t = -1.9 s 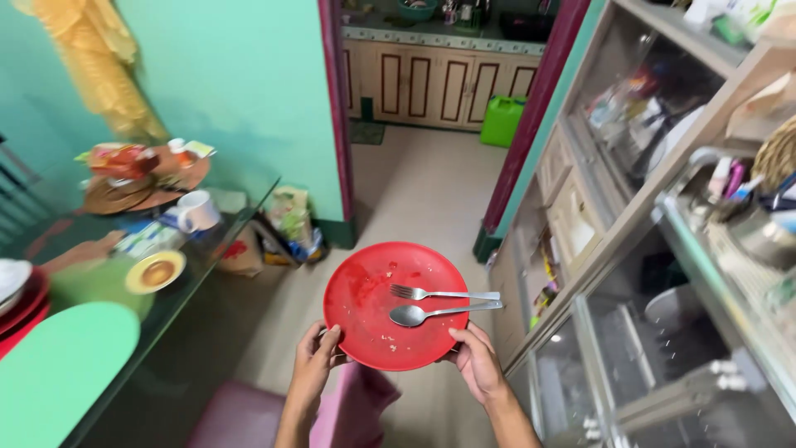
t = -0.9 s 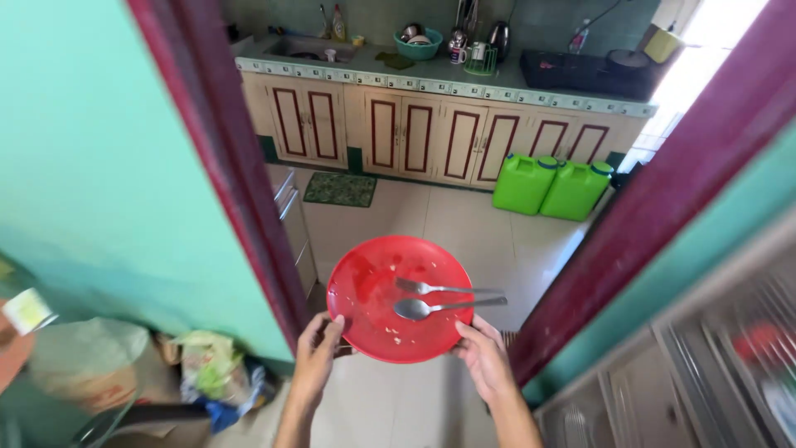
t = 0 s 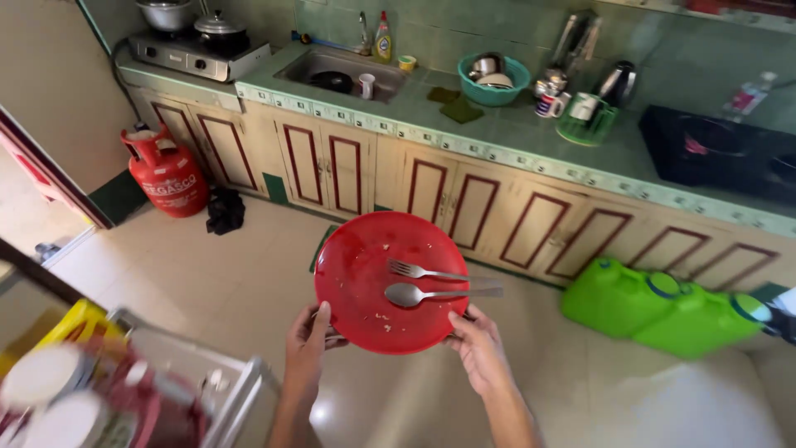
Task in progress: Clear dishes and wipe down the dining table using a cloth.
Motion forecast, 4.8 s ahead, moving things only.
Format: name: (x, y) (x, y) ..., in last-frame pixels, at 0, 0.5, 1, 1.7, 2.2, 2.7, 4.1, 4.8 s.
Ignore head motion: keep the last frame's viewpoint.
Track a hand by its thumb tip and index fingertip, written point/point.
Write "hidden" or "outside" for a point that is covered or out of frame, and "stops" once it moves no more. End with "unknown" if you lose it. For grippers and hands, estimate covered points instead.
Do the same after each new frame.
red plate with fork and spoon: (392, 283) (359, 133) (322, 75) (323, 79) (326, 91) stops
small dark teal cup: hidden hidden hidden (346, 111) (346, 111) hidden (354, 86) (350, 62)
left hand: (322, 305)/(335, 302) (315, 162)/(324, 167) (286, 82)/(296, 89) (285, 55)/(292, 63) (295, 63)/(300, 69) (300, 64)/(304, 71) (302, 60)/(306, 67) (354, 72)/(359, 79)
right hand: (454, 313)/(443, 298) (394, 149)/(391, 148) (344, 91)/(344, 90) (325, 97)/(335, 94) (325, 106)/(331, 108) (322, 82)/(327, 88) (348, 95)/(371, 88) (372, 74)/(386, 82)

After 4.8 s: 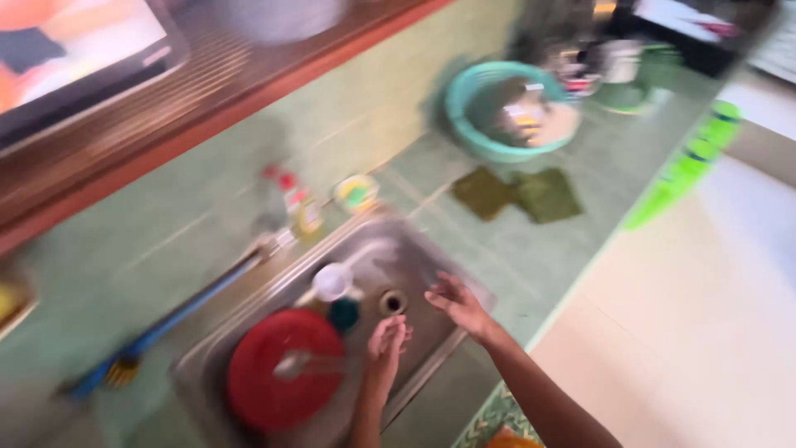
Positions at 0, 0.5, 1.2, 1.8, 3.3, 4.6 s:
left hand: (398, 328)/(402, 320) (703, 304)/(702, 306) outside outside unknown
right hand: (429, 295)/(438, 273) (782, 325)/(763, 308) outside outside unknown

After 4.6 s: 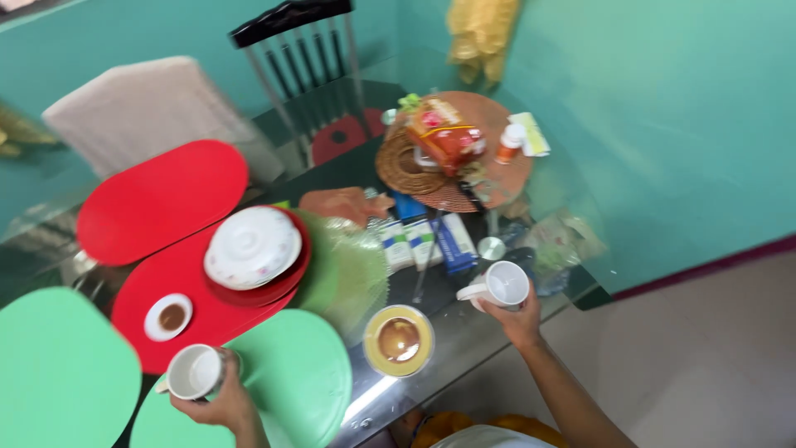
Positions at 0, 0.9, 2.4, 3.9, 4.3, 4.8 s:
tall white mug: (505, 285) outside outside outside outside outside
patterned coffee mug: (197, 373) outside outside outside outside outside
left hand: (225, 352)/(176, 375) outside outside outside outside outside
right hand: (482, 301)/(505, 273) outside outside outside outside outside

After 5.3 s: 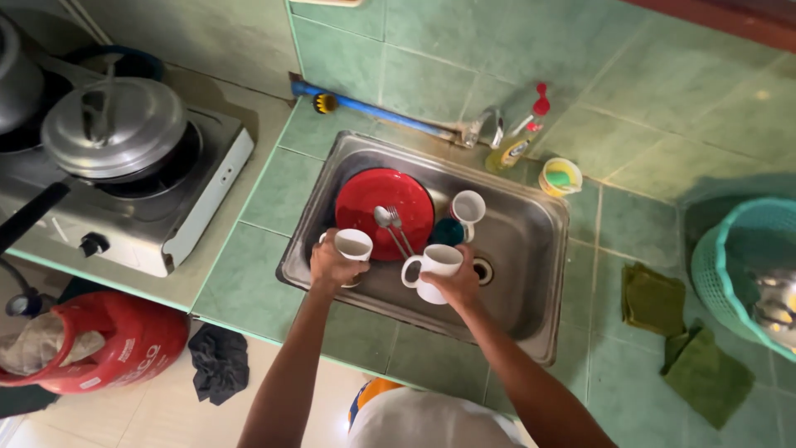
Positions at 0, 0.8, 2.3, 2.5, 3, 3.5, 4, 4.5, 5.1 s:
tall white mug: (438, 271) (417, 286) hidden hidden hidden hidden hidden hidden hidden
left hand: (367, 263)/(345, 236) (366, 280)/(335, 249) outside outside unknown
right hand: (424, 275)/(454, 250) (404, 300)/(436, 272) outside unknown

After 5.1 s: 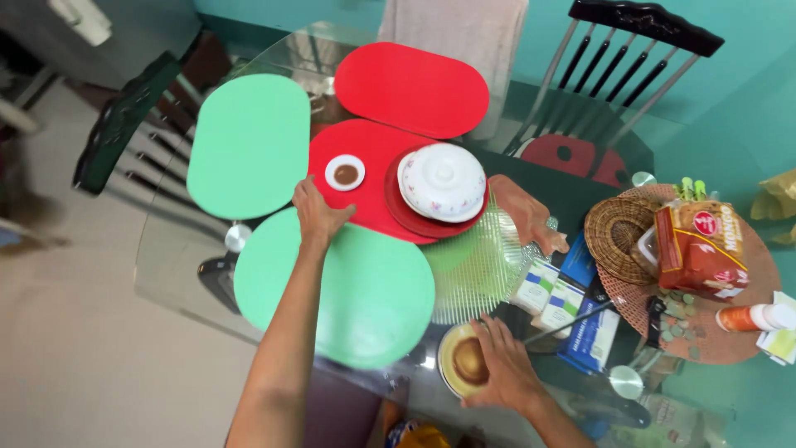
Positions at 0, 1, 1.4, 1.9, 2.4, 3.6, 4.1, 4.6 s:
small white sauce dish: (345, 173) (359, 191) (430, 284) outside outside outside outside outside
small yellow bowl: (468, 361) (490, 354) (577, 425) outside outside outside outside outside
left hand: (354, 208)/(311, 175) (371, 214)/(353, 178) (437, 315)/(426, 258) outside outside outside outside outside
right hand: (465, 408)/(474, 319) (469, 386)/(511, 313) outside/(618, 391) outside outside outside outside outside

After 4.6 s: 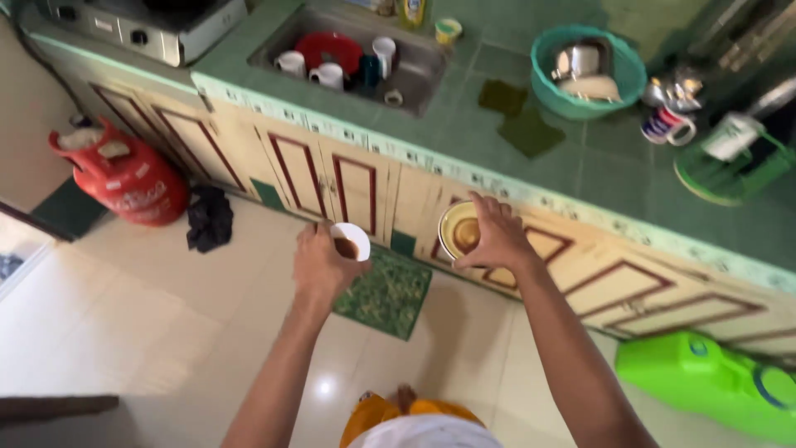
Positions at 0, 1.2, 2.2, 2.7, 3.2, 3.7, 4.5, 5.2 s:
small white sauce dish: (347, 243) (362, 64) (393, 102) (388, 102) (353, 49) (331, 32) (331, 33) (339, 37)
small yellow bowl: (465, 233) (452, 102) (439, 81) (428, 76) (407, 75) (396, 89) stops
left hand: (368, 265)/(333, 225) (368, 77)/(360, 52) (393, 114)/(391, 86) (383, 115)/(387, 84) (358, 64)/(351, 30) (338, 46)/(325, 13) (340, 47)/(325, 14) (347, 51)/(332, 19)
right hand: (458, 265)/(472, 190) (436, 117)/(473, 84) (420, 94)/(461, 67) (411, 90)/(449, 61) (394, 91)/(419, 60) (388, 98)/(407, 71) (390, 103)/(408, 70) (385, 104)/(401, 70)

